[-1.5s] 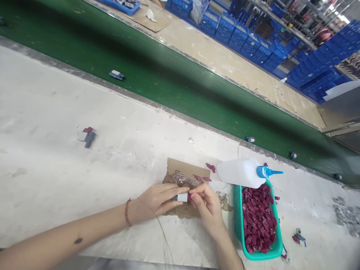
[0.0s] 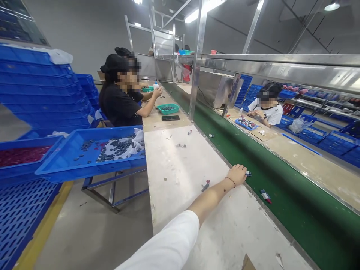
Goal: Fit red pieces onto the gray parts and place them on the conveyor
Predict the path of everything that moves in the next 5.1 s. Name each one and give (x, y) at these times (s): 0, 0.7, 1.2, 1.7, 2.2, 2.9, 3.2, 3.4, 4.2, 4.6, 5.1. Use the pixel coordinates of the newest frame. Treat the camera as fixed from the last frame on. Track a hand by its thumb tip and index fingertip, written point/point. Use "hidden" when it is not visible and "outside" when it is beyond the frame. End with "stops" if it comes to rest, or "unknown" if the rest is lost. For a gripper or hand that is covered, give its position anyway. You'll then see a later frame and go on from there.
gray plastic part: (248, 174) (257, 232) outside outside outside outside outside outside outside outside (303, 238)
red plastic piece: hidden outside outside outside outside outside outside outside outside outside (312, 240)
left hand: (250, 177)/(249, 172) (253, 227)/(253, 225) outside/(253, 269) outside outside outside outside outside outside outside (269, 218)/(275, 209)

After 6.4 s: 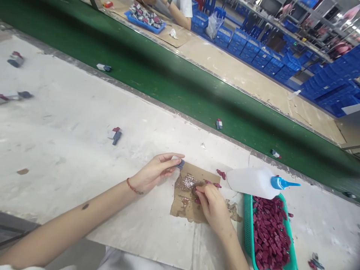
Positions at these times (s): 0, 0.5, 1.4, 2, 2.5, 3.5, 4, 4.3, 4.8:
gray plastic part: (179, 162) (172, 164) (182, 182) (184, 187) (192, 188) (207, 114) stops
red plastic piece: (196, 189) (191, 185) (187, 170) (187, 181) (200, 187) (213, 115) stops
gray plastic part: (104, 67) (104, 67) (104, 67) (104, 67) (104, 67) (104, 67) (181, 102) (180, 118) (188, 171)
red plastic piece: hidden hidden hidden hidden hidden hidden hidden (258, 213) (227, 199)
left hand: (184, 161)/(184, 157) (186, 166)/(180, 166) (188, 182)/(188, 192) (190, 188)/(184, 199) (193, 194)/(185, 203) (193, 112)/(193, 111) (177, 104)/(177, 105) (171, 110)/(175, 120) (194, 176)/(193, 173)
right hand: (199, 190)/(194, 195) (201, 192)/(198, 198) (205, 193)/(205, 196) (195, 197)/(194, 200) (196, 197)/(194, 202) (256, 216)/(251, 216) (255, 216)/(247, 211) (258, 215)/(253, 212) (231, 191)/(225, 198)

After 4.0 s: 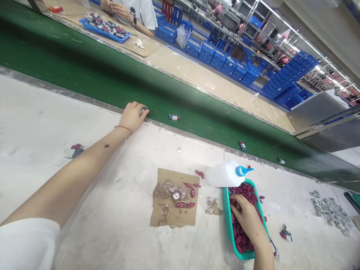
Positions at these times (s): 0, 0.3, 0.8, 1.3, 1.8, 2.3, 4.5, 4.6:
gray plastic part: (144, 110) (140, 125) (155, 173) (154, 175) (156, 180) (166, 194) (154, 111) (154, 114)
red plastic piece: hidden (233, 199) (208, 194) (183, 192) (190, 193) (186, 198) (159, 112) (160, 112)
left hand: (147, 111)/(147, 111) (139, 117)/(145, 126) (169, 178)/(169, 176) (165, 182)/(168, 174) (165, 180)/(169, 176) (170, 197)/(175, 194) (152, 115)/(155, 105) (154, 117)/(155, 107)
right hand: (231, 203)/(225, 200) (232, 201)/(229, 199) (204, 185)/(201, 193) (176, 189)/(176, 197) (182, 184)/(182, 192) (181, 186)/(181, 195) (233, 205)/(234, 200) (233, 201)/(230, 202)

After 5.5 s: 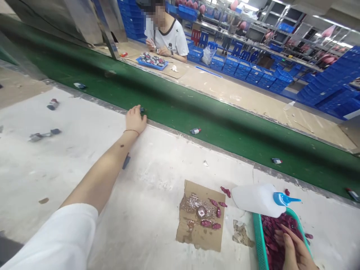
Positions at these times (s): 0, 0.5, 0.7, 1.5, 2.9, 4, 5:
gray plastic part: (142, 111) (157, 119) (171, 124) (191, 187) (195, 204) (196, 211) (195, 217)
red plastic piece: (280, 230) (278, 240) (288, 250) (209, 204) (208, 208) (202, 208) (200, 215)
left hand: (145, 115)/(142, 106) (153, 120)/(149, 115) (165, 125)/(159, 119) (193, 191)/(193, 179) (198, 210)/(199, 206) (201, 215)/(195, 215) (199, 219)/(196, 220)
right hand: (280, 231)/(278, 229) (296, 247)/(287, 240) (301, 256)/(292, 248) (211, 206)/(205, 208) (212, 205)/(209, 206) (195, 218)/(200, 195) (215, 237)/(213, 222)

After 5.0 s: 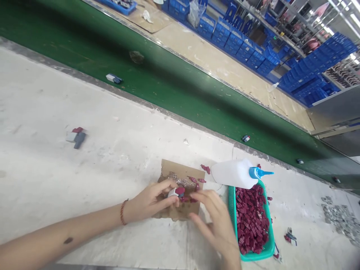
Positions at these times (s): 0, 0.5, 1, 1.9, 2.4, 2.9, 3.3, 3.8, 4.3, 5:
gray plastic part: (174, 194) (167, 148) (256, 141) stops
red plastic piece: (180, 191) (176, 145) (259, 143) stops
gray plastic part: (114, 79) (114, 79) (114, 79) (128, 90) (164, 174) (167, 186) (168, 188) (169, 191) (171, 191) (174, 189)
red plastic piece: hidden (244, 210) (227, 206) (173, 194) (185, 187) (178, 187) (175, 189) (177, 191) (176, 187) (179, 184)
left hand: (178, 195)/(175, 196) (170, 150)/(172, 148) (172, 102)/(174, 93) (138, 87)/(142, 86) (172, 174)/(170, 167) (170, 190)/(177, 182) (170, 190)/(177, 186) (169, 193)/(176, 197) (173, 193)/(166, 202) (171, 187)/(173, 193)
right hand: (193, 210)/(192, 197) (243, 210)/(241, 209) unknown

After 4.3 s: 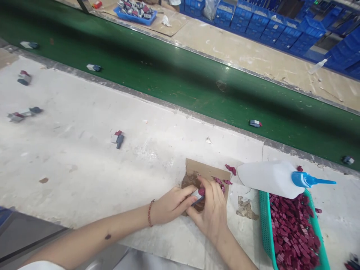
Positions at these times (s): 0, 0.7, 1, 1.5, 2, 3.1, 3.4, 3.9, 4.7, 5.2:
gray plastic part: (197, 195) (201, 194) (228, 143) (217, 110) (211, 111) stops
red plastic piece: (201, 191) (206, 190) (249, 145) (225, 107) (216, 109) stops
gray plastic part: (94, 67) (94, 67) (94, 67) (94, 67) (94, 67) (94, 67) (94, 67) (94, 67) (182, 102) (203, 187)
red plastic piece: hidden hidden hidden hidden (280, 222) (205, 188) (204, 190) (205, 192) (219, 188) (215, 192)
left hand: (198, 196)/(192, 205) (196, 190)/(198, 196) (199, 132)/(194, 126) (201, 114)/(200, 106) (200, 113)/(199, 107) (199, 112)/(202, 109) (199, 111)/(202, 109) (184, 105)/(183, 94) (181, 94)/(187, 98) (203, 182)/(205, 174)
right hand: (192, 197)/(196, 178) (195, 201)/(204, 176) (212, 199)/(205, 189) (284, 219)/(276, 216) (287, 222)/(280, 218) (208, 189)/(205, 193) (208, 191)/(206, 196) (208, 191)/(205, 196) (224, 186)/(220, 188) (220, 193)/(216, 192)

